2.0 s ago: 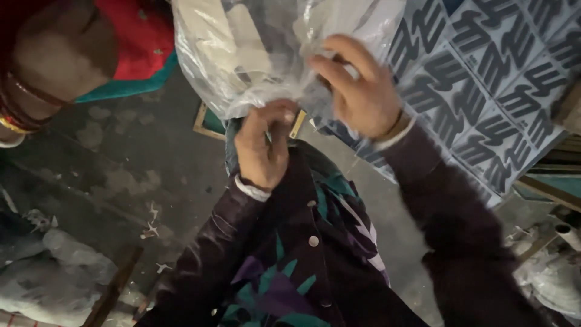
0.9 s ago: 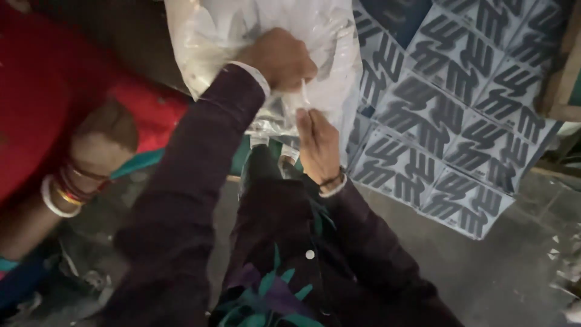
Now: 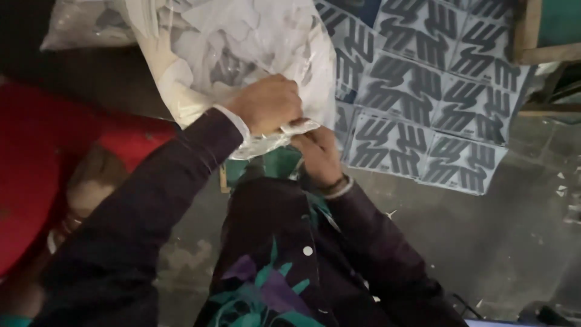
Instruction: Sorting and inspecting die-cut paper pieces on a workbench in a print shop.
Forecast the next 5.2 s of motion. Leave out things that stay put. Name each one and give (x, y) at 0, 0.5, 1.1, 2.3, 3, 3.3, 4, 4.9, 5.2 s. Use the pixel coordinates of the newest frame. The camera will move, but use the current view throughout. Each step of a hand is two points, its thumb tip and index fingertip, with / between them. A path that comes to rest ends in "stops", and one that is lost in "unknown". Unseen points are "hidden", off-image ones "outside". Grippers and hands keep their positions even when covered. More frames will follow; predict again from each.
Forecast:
clear plastic bag of paper pieces: (241, 64) (191, 35) (210, 44) (293, 64) outside outside outside hidden hidden
stack of die-cut paper pieces: hidden hidden hidden (461, 114) (331, 113) (317, 112) (304, 127) (324, 161) (312, 164)
beige die-cut paper piece: hidden hidden hidden hidden hidden hidden hidden (469, 137) (399, 160)
small bunch of die-cut paper pieces: hidden hidden hidden hidden hidden hidden (343, 116) (338, 103) (338, 103)
left hand: (293, 117)/(287, 116) (231, 37)/(235, 32) (253, 74)/(200, 13) (313, 153)/(311, 154) (315, 115)/(313, 113) (315, 126)/(322, 108) (291, 144)/(280, 126) (300, 156)/(313, 147) (297, 166)/(301, 143)
right hand: (295, 138)/(292, 134) (243, 92)/(244, 91) (265, 174)/(247, 143) (441, 161)/(496, 148) (309, 166)/(338, 112) (343, 160)/(344, 119) (328, 149)/(344, 123) (433, 156)/(453, 143) (344, 162)/(362, 143)

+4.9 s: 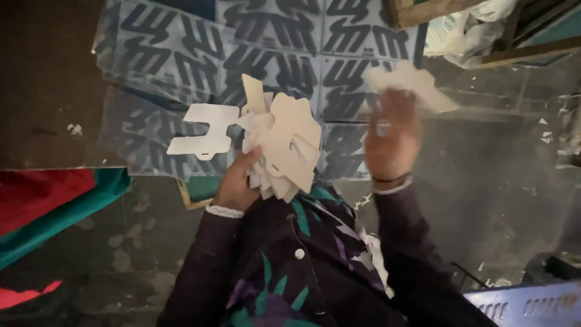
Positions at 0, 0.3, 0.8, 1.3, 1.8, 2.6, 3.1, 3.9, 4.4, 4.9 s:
stack of die-cut paper pieces: (283, 150) (269, 157) (267, 147) (273, 139) (238, 137) (267, 141) (262, 135) (263, 152) (215, 151) (255, 132)
beige die-cut paper piece: (409, 84) (351, 128) (375, 111) (380, 79) stops
beige die-cut paper piece: hidden hidden hidden hidden hidden hidden (351, 69) (332, 72) (326, 88) (318, 81)
left hand: (256, 153)/(271, 140) (256, 164)/(258, 139) (238, 152)/(247, 141) (264, 145)/(270, 126) (214, 138)/(237, 125) (255, 136)/(260, 114) (252, 141)/(253, 115) (238, 145)/(246, 122) (188, 160)/(189, 125) (257, 142)/(244, 106)
right hand: (379, 115)/(391, 95) (297, 146)/(309, 122) (387, 110)/(385, 103) (298, 135)/(307, 126) (352, 94)/(359, 90) (399, 103)/(410, 97) (360, 90)/(363, 87) (313, 122)/(321, 114) (304, 146)/(306, 128) (332, 136)/(336, 123)

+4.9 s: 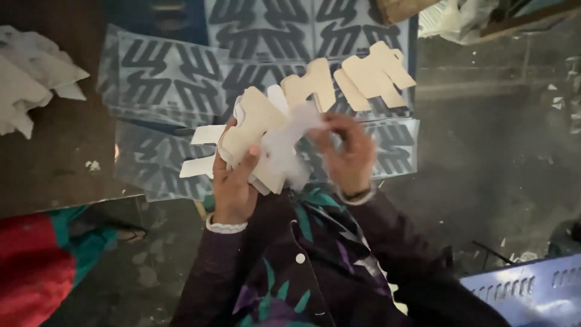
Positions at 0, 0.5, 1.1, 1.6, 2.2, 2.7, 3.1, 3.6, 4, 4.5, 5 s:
stack of die-cut paper pieces: (252, 141) (255, 155) (260, 153) (262, 152) (249, 158) (240, 159) hidden hidden hidden hidden hidden
small bunch of die-cut paper pieces: (257, 99) (257, 99) (257, 99) (257, 99) (257, 99) (257, 99) (257, 99) (275, 135) (291, 151) (315, 159) (309, 170)
left hand: (254, 151)/(240, 117) (245, 158)/(237, 126) (254, 164)/(248, 131) (255, 160)/(245, 128) (231, 152)/(241, 123) (220, 158)/(235, 131) (188, 161)/(204, 141) (258, 165)/(231, 138) (280, 160)/(286, 140) (267, 157)/(275, 130) (302, 169)/(271, 150)
right hand: (327, 137)/(330, 123) (291, 139)/(298, 124) (305, 132)/(320, 109) (299, 131)/(305, 117) (383, 107)/(378, 90) (332, 109)/(327, 104) (371, 103)/(382, 88) (296, 137)/(295, 125) (309, 168)/(304, 148) (353, 160)/(347, 140) (344, 172)/(342, 159)

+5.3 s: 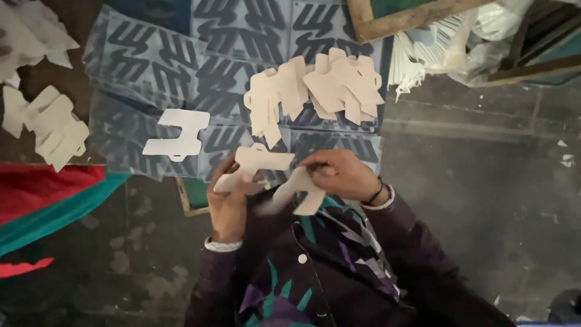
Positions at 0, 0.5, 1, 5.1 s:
small bunch of die-cut paper pieces: (254, 165) (208, 148) (175, 124) (358, 170)
left hand: (253, 176)/(236, 152) (212, 150)/(208, 139) (178, 132)/(185, 116) unknown
right hand: (313, 173)/(302, 165) (289, 95)/(282, 84) (262, 103)/(276, 83) (341, 182)/(343, 178)

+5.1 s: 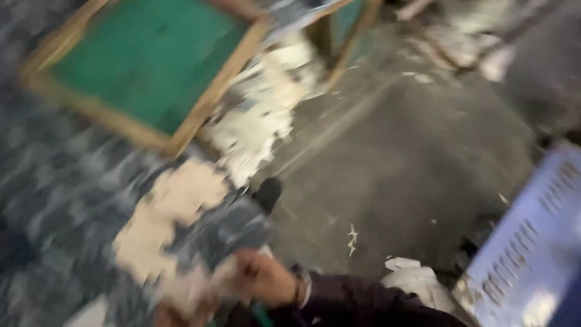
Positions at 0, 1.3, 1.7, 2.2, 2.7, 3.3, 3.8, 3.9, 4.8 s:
white die-cut paper piece: hidden outside outside outside outside (137, 242) hidden hidden hidden
small bunch of die-cut paper pieces: (200, 283) outside (178, 194) hidden hidden hidden hidden hidden hidden
right hand: (234, 279)/(236, 272) outside (189, 187)/(184, 181) (199, 173)/(192, 164) (126, 312)/(106, 306) (141, 266)/(144, 241) outside/(80, 326) outside outside

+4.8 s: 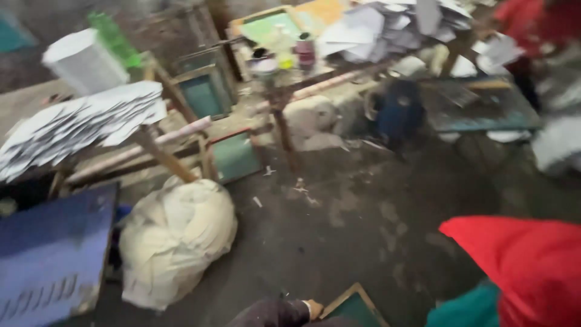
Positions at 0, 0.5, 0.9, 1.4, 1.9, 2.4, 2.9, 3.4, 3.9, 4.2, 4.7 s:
left hand: (342, 284)/(335, 271) (343, 309)/(342, 295) outside outside outside outside outside outside outside outside outside
right hand: (430, 185)/(436, 149) (425, 207)/(437, 182) outside outside outside outside outside outside outside outside outside

